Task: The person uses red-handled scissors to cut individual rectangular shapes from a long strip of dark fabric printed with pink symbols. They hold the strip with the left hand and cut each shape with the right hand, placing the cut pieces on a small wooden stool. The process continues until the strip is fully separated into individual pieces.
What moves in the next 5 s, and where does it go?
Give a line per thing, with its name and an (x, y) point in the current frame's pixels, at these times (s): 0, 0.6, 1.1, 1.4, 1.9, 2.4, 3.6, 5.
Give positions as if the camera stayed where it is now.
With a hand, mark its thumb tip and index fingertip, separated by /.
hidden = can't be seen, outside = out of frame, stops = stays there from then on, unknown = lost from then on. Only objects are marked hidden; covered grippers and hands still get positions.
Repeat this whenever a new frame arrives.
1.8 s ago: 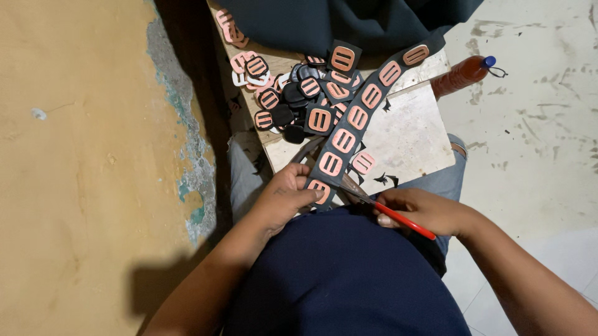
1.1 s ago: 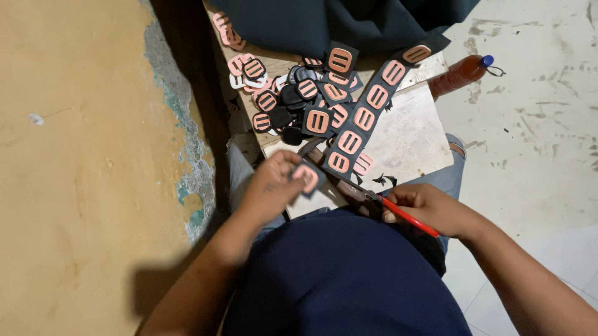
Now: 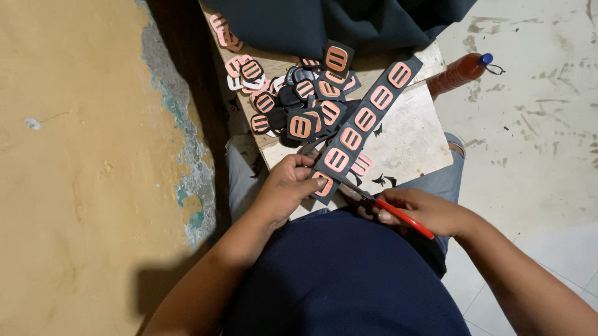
red-handled scissors: (372, 198) (367, 196) (372, 200) (373, 205) (558, 139) (438, 120) (309, 142) (310, 157)
dark fabric strip with pink symbols: (360, 129) (358, 130) (362, 126) (366, 124) (380, 45) (377, 24) (324, 85) (337, 90)
left hand: (323, 179)/(316, 162) (323, 179)/(313, 163) (311, 136)/(296, 126) (337, 162)/(331, 148) (369, 28)/(376, 14) (321, 57)/(323, 41) (272, 106)/(269, 89) (300, 105)/(298, 79)
right hand: (378, 215)/(376, 215) (374, 210)/(373, 216) (380, 218)/(383, 221) (378, 230)/(377, 212) (552, 168)/(489, 120) (468, 131)/(433, 136) (308, 155)/(302, 160) (308, 172)/(311, 183)

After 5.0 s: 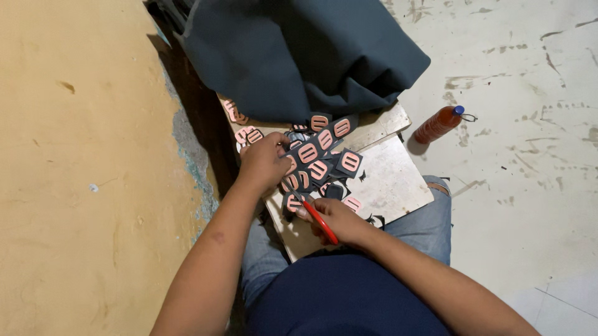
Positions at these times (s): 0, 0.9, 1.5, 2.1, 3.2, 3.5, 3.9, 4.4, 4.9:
red-handled scissors: (302, 200) (304, 191) (302, 191) (302, 200) (305, 196) (309, 189) stops
dark fabric strip with pink symbols: (317, 146) (305, 156) (304, 157) (314, 149) (262, 136) (298, 135) (298, 153) (298, 153) (307, 150)
left hand: (290, 159)/(288, 140) (273, 159)/(270, 151) (272, 163)/(270, 155) (295, 150)/(286, 141) (258, 129)/(258, 121) (276, 144)/(278, 135) (280, 157)/(282, 149) (279, 159)/(280, 153) (273, 153)/(273, 147)
right hand: (300, 212)/(305, 223) (301, 201)/(299, 209) (301, 199)/(301, 214) (297, 209)/(302, 221) (307, 205)/(297, 213) (310, 202)/(302, 205) (304, 200)/(303, 210) stops

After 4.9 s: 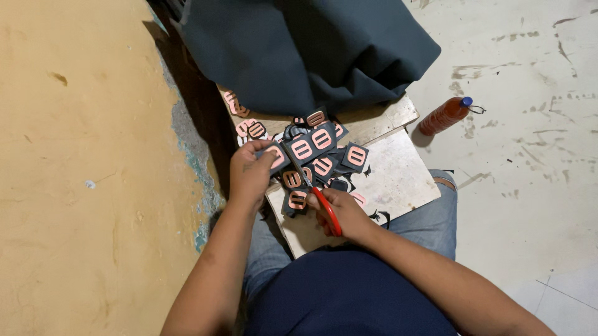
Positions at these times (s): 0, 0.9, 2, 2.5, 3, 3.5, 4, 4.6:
red-handled scissors: (312, 188) (312, 189) (341, 196) (342, 219) (359, 215) (363, 213) (348, 190) (348, 206)
dark fabric strip with pink symbols: (311, 145) (272, 124) hidden hidden hidden hidden hidden hidden
dark fabric piece with pink symbol: hidden hidden (301, 169) (315, 172) (275, 188) (251, 237) (310, 169) (313, 182)
dark fabric piece with pink symbol: (275, 157) hidden hidden hidden (315, 178) stops
left hand: (276, 149)/(276, 141) (267, 130)/(268, 118) (304, 164)/(302, 152) (308, 169)/(308, 164) (276, 189)/(273, 178) (250, 239)/(253, 226) (312, 168)/(310, 154) (316, 185)/(313, 171)
right hand: (308, 197)/(308, 207) (312, 200)/(306, 212) (337, 208)/(340, 215) (341, 234)/(353, 228) (358, 246)/(363, 227) (366, 235)/(372, 216) (346, 211)/(335, 205) (342, 225)/(336, 216)

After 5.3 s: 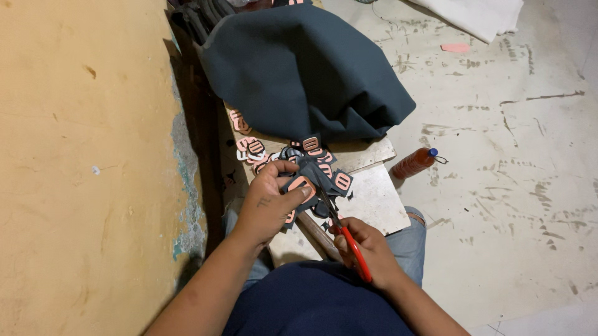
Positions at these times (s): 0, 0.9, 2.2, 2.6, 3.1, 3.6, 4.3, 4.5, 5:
dark fabric piece with pink symbol: (301, 189) (293, 193) (304, 207) (312, 206) (315, 208) (313, 209) stops
left hand: (308, 187)/(299, 168) (297, 188)/(302, 184) (311, 211)/(316, 205) (319, 213)/(323, 206) (320, 215)/(323, 208) (318, 216)/(320, 211) stops
right hand: (337, 238)/(332, 233) (329, 243)/(330, 237) (346, 247)/(346, 249) (344, 246)/(340, 239) (340, 244)/(336, 236) (350, 245)/(347, 245) (343, 242)/(340, 238) (340, 245)/(337, 237) (345, 245)/(344, 244)

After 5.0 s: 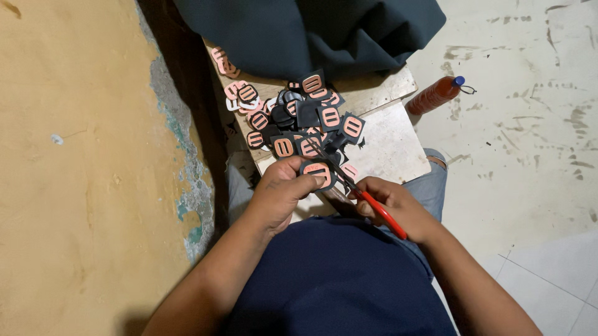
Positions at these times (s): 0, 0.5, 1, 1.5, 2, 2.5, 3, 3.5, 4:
red-handled scissors: (359, 190) (367, 193) (366, 189) (368, 186) (362, 186) (356, 183) (349, 176) (351, 177) (361, 187)
dark fabric piece with pink symbol: hidden hidden (288, 169) (289, 169) (294, 190) hidden hidden hidden hidden
dark fabric piece with pink symbol: (318, 175) (315, 178) (271, 90) stops
dark fabric piece with pink symbol: (311, 147) (311, 147) (311, 147) (311, 147) (311, 147) (314, 162) (320, 155) (319, 155) (315, 161)
left hand: (320, 178)/(326, 169) (317, 182)/(326, 173) (260, 106)/(245, 96) (302, 172)/(281, 152) (298, 181)/(294, 156) (311, 155)/(303, 139) (316, 149)/(313, 135) (316, 147)/(311, 133) (316, 154)/(309, 138)
right hand: (357, 205)/(356, 202) (369, 211)/(371, 210) (364, 199)/(364, 205) (366, 196)/(363, 200) (358, 198)/(358, 199) (354, 199)/(350, 189) (346, 187)/(340, 181) (348, 187)/(341, 184) (358, 199)/(355, 199)

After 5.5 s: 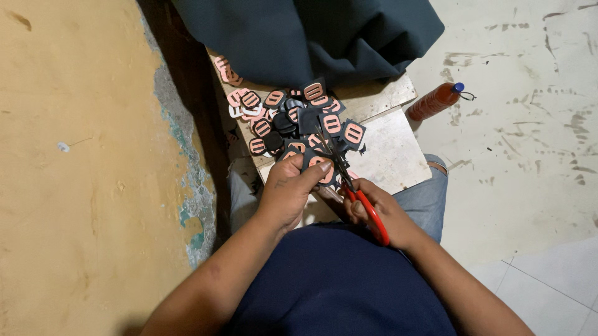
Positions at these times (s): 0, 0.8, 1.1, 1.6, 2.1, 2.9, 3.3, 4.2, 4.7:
red-handled scissors: (351, 188) (357, 194) (356, 194) (364, 199) (370, 205) (358, 199) (361, 198) (369, 208) (372, 211)
dark fabric piece with pink symbol: (320, 170) (321, 176) (323, 180) (319, 179) (316, 181) (324, 183) (325, 185) (324, 192) (320, 188)
left hand: (326, 165)/(332, 165) (329, 174)/(331, 164) (331, 177)/(334, 167) (323, 178)/(330, 173) (320, 182)/(327, 177) (330, 182)/(334, 177) (333, 184)/(337, 177) (327, 191)/(335, 183) (323, 188)/(328, 180)
right hand: (352, 203)/(343, 198) (354, 209)/(352, 204) (353, 210)/(350, 203) (365, 214)/(364, 213) (372, 223)/(372, 220) (356, 216)/(351, 204) (361, 212)/(355, 205) (368, 223)/(366, 222) (374, 224)/(371, 223)

